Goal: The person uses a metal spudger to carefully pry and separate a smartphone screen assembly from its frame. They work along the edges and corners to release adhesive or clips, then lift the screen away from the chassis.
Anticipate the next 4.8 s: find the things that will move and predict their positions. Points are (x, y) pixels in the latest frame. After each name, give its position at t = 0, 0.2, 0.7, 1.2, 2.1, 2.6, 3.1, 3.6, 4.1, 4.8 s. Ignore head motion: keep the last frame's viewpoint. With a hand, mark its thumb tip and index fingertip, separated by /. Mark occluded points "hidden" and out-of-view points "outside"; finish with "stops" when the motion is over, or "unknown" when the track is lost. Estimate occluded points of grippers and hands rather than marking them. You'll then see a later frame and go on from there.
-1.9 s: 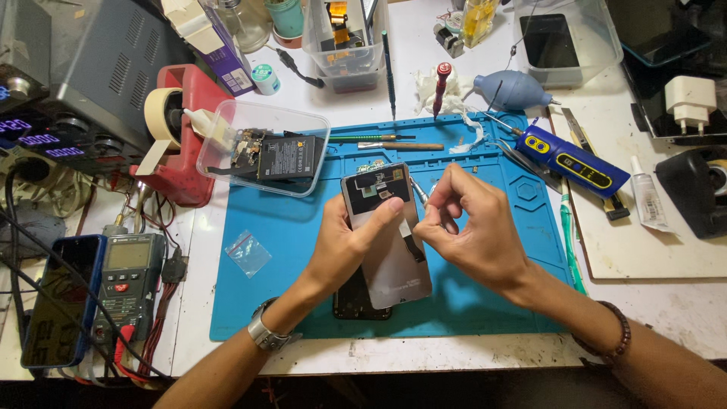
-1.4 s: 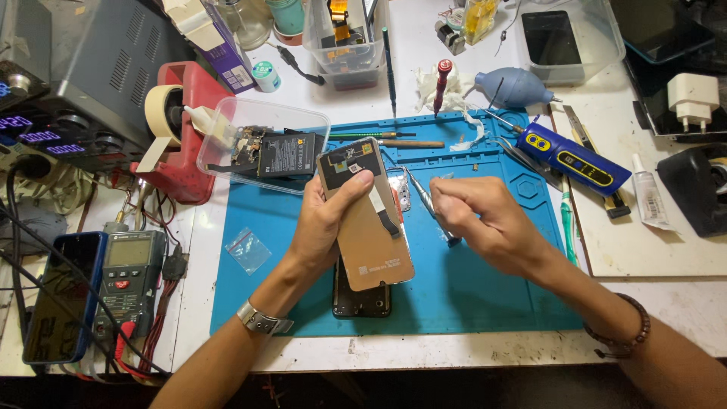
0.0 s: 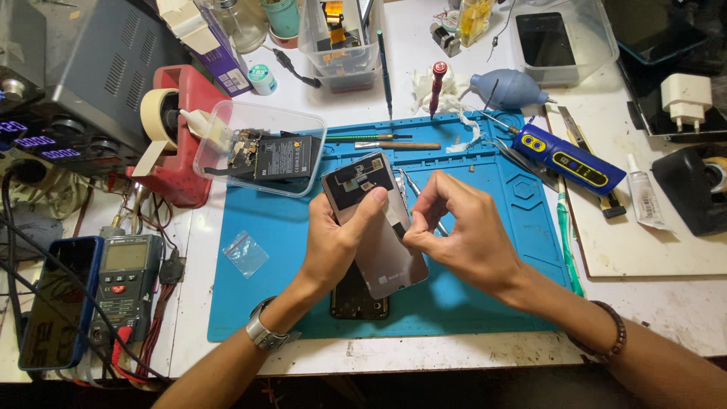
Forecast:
smartphone screen assembly with copper-coloured back: (375, 225) (368, 218) (351, 198) (356, 165) (360, 166) (371, 177) (378, 181) (373, 178) (381, 184) (357, 166)
left hand: (386, 192)/(386, 200) (373, 180)/(375, 187) (351, 157)/(351, 170) (399, 195)/(385, 175) (396, 203)/(386, 184) (407, 212)/(401, 199) (412, 218)/(406, 202) (407, 209)/(399, 192) (409, 221)/(406, 208) (399, 195)/(386, 176)
right hand: (415, 217)/(417, 218) (414, 221)/(416, 221) (398, 236)/(396, 232) (411, 208)/(406, 215) (420, 195)/(413, 199) (416, 214)/(420, 212) (428, 207)/(436, 210) (423, 200)/(414, 210) (419, 211)/(427, 211) (437, 201)/(437, 210)

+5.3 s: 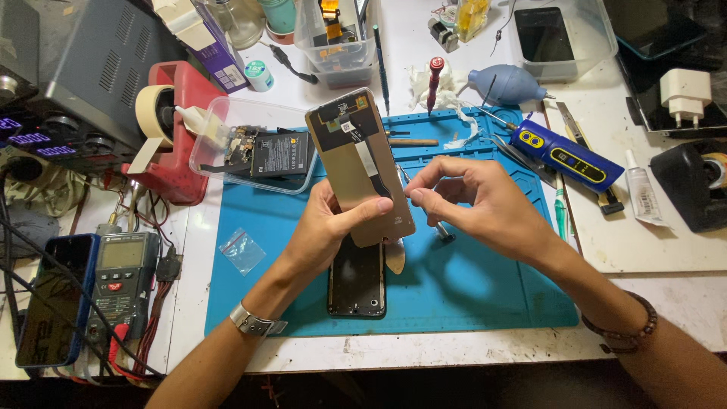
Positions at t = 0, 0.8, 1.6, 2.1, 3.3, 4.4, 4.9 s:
smartphone screen assembly with copper-coloured back: (361, 168) (377, 179) (352, 161) (345, 160) (350, 162) (325, 149) (340, 156)
left hand: (402, 204)/(391, 186) (406, 217)/(403, 206) (387, 193)/(379, 173) (389, 189)/(380, 171) (397, 196)/(392, 184) (365, 170)/(352, 153) (396, 194)/(388, 188)
right hand: (417, 198)/(408, 200) (417, 207)/(423, 208) (426, 176)/(424, 207) (398, 216)/(403, 207) (414, 208)/(421, 209) (411, 241)/(411, 254) (395, 208)/(396, 204)

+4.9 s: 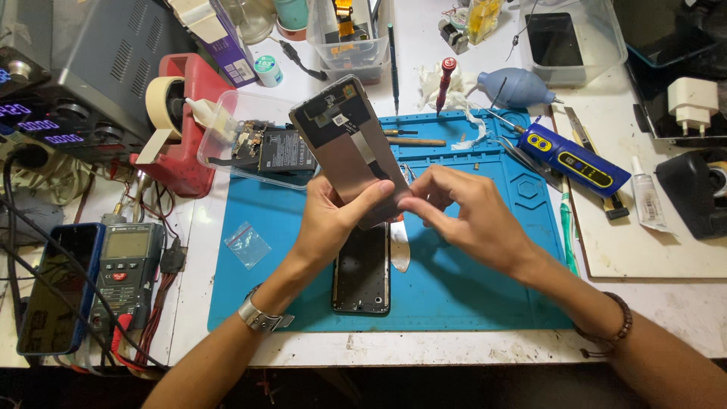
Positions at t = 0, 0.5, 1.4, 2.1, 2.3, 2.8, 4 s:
smartphone screen assembly with copper-coloured back: (352, 153) (335, 145) (354, 154) (347, 154) (329, 144) (335, 146) (365, 160)
left hand: (407, 193)/(398, 187) (373, 166)/(363, 151) (398, 199)/(392, 187) (402, 181)/(392, 171) (376, 164)/(364, 151) (377, 168)/(360, 143) (398, 201)/(400, 182)
right hand: (404, 207)/(406, 203) (428, 206)/(424, 206) (420, 215)/(418, 215) (430, 206)/(430, 207) (419, 223)/(418, 224) (418, 198)/(406, 190) (447, 183)/(449, 185)

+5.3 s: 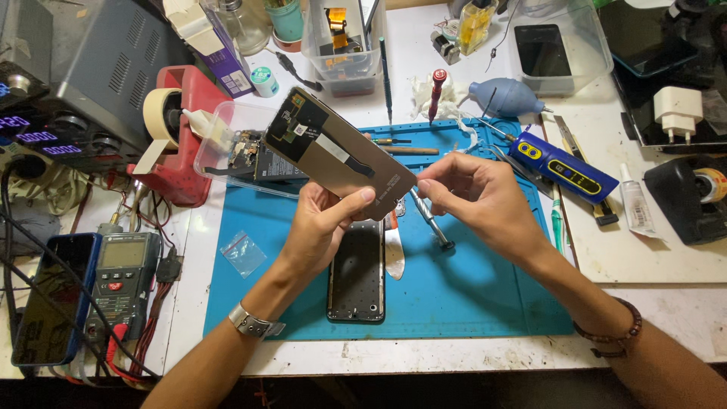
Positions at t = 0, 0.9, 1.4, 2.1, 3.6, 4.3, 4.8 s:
smartphone screen assembly with copper-coloured back: (341, 156) (340, 149) (356, 159) (373, 173) (379, 175) (373, 173) (385, 186)
left hand: (378, 192)/(373, 174) (369, 196)/(359, 169) (378, 205)/(359, 148) (388, 218)/(376, 170) (393, 224)/(382, 163) (390, 222)/(380, 159) (395, 232)/(391, 161)
right hand: (423, 188)/(415, 181) (423, 210)/(430, 218) (425, 194)/(411, 185) (423, 211)/(420, 209) (436, 200)/(436, 207) (430, 190)/(414, 176) (428, 189)/(418, 188)

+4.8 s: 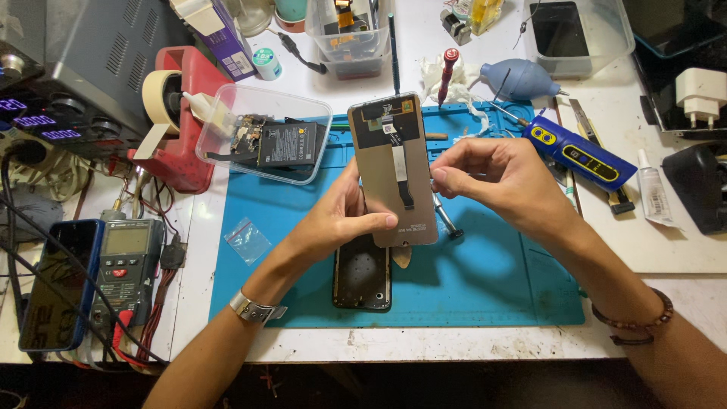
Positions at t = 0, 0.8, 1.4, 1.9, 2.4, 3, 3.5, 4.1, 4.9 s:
smartphone screen assembly with copper-coloured back: (393, 172) (399, 192) (389, 187) (400, 197) (396, 192) (394, 201) (401, 199) (404, 201) (396, 192)
left hand: (403, 220)/(400, 146) (406, 202)/(409, 175) (397, 194)/(396, 165) (407, 206)/(411, 182) (403, 205)/(406, 179) (400, 210)/(398, 185) (409, 211)/(409, 185) (412, 212)/(416, 187) (409, 206)/(412, 174)
right hand: (438, 175)/(428, 174) (438, 191)/(443, 195) (433, 183)/(426, 187) (425, 199)/(433, 196) (450, 174)/(451, 188) (451, 153)/(437, 152) (441, 167)/(434, 167) (438, 175)/(438, 180) (429, 188)/(433, 194)

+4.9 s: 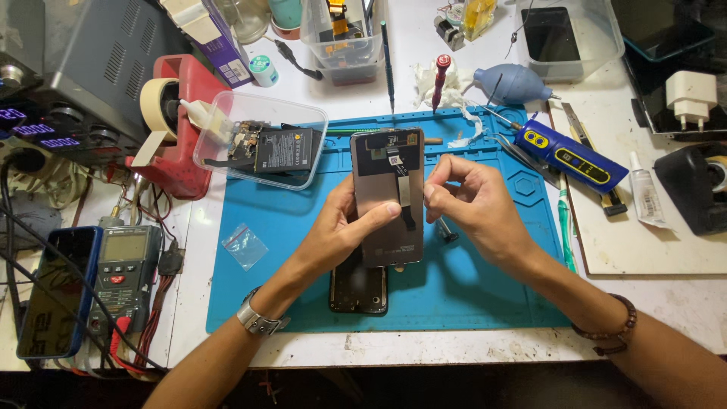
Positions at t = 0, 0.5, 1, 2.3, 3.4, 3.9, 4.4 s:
smartphone screen assembly with copper-coloured back: (389, 198) (389, 199) (379, 190) (376, 187) (372, 186) (377, 188) (385, 198)
left hand: (402, 211)/(403, 180) (400, 212)/(399, 182) (390, 203)/(389, 174) (386, 201)/(386, 171) (386, 200)/(383, 173) (389, 204)/(387, 173) (396, 209)/(398, 180)
right hand: (421, 193)/(426, 200) (429, 179)/(428, 181) (417, 201)/(424, 209) (417, 200)/(423, 207) (416, 203)/(423, 208) (419, 197)/(426, 204) (424, 192)/(430, 200)

